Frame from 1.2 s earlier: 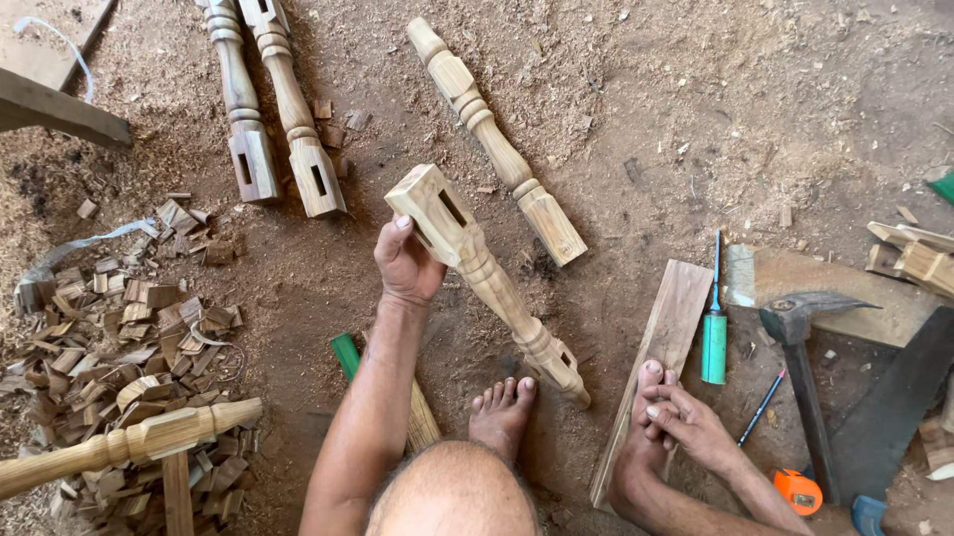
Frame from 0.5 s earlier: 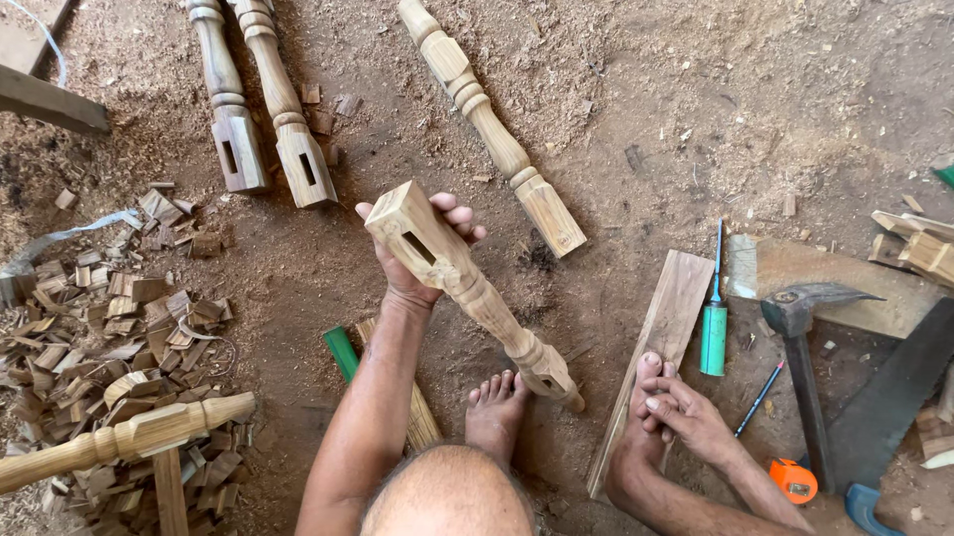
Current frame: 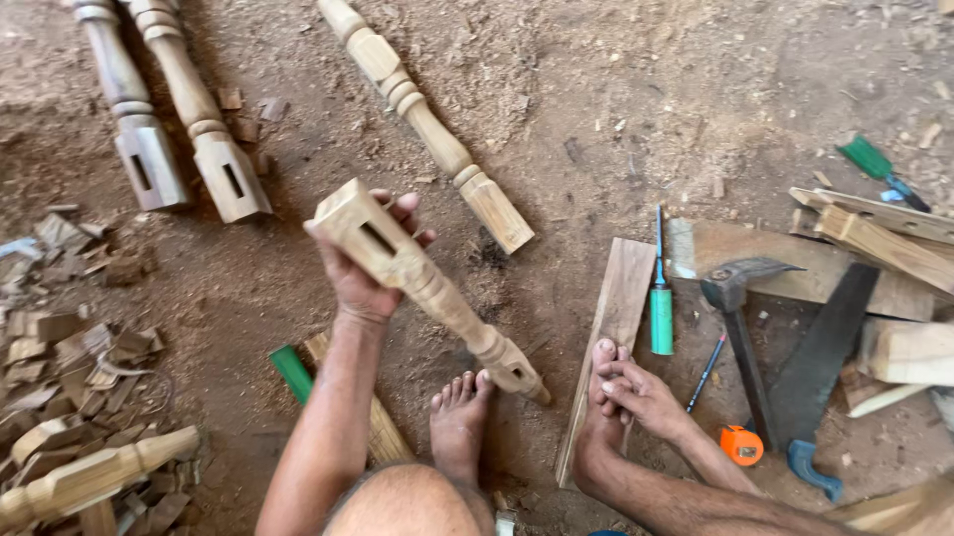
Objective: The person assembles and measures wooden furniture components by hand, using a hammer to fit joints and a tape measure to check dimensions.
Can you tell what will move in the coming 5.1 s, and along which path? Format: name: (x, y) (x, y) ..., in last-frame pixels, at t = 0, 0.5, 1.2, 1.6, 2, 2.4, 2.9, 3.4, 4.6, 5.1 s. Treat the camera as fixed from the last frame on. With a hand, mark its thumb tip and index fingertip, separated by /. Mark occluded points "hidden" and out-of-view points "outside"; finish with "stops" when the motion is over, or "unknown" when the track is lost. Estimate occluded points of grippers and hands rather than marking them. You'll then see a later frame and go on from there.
turned wooden leg with mortise slots: (435, 295) (449, 279) (434, 320) (452, 282) (468, 276) (471, 288) (470, 284) (475, 278) (511, 225) (515, 224)
left hand: (306, 229)/(385, 198) (388, 222)/(371, 187) (296, 304)/(312, 269) (293, 334)/(290, 310) (321, 321)/(319, 300) (325, 342)/(315, 310) (325, 336)/(309, 306) (366, 339)/(333, 299) (406, 295)/(374, 240) (436, 147)/(409, 114)
right hand: (608, 386)/(600, 372) (594, 379)/(588, 360) (544, 396)/(539, 358) (566, 291)/(564, 260) (550, 397)/(550, 382) (560, 422)/(556, 404) (554, 415)/(550, 396) (553, 414)/(549, 400) (560, 421)/(555, 403) (569, 407)/(563, 391)

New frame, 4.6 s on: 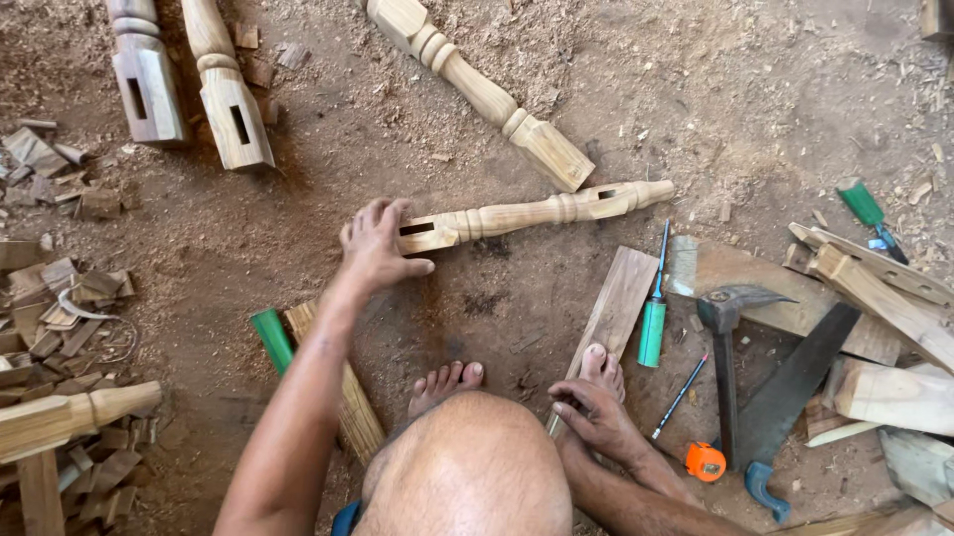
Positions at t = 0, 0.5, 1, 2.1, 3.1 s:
turned wooden leg with mortise slots: (471, 86) (471, 86) (482, 80) (489, 170) (497, 198)
left hand: (427, 263)/(403, 200) (488, 117)/(464, 78) (545, 150)/(539, 111) (511, 262)/(513, 249) (501, 317)/(516, 264)
right hand: (558, 409)/(554, 392) (567, 396)/(562, 381) (595, 361)/(595, 349) (581, 293)/(582, 265) (594, 287)/(613, 252)

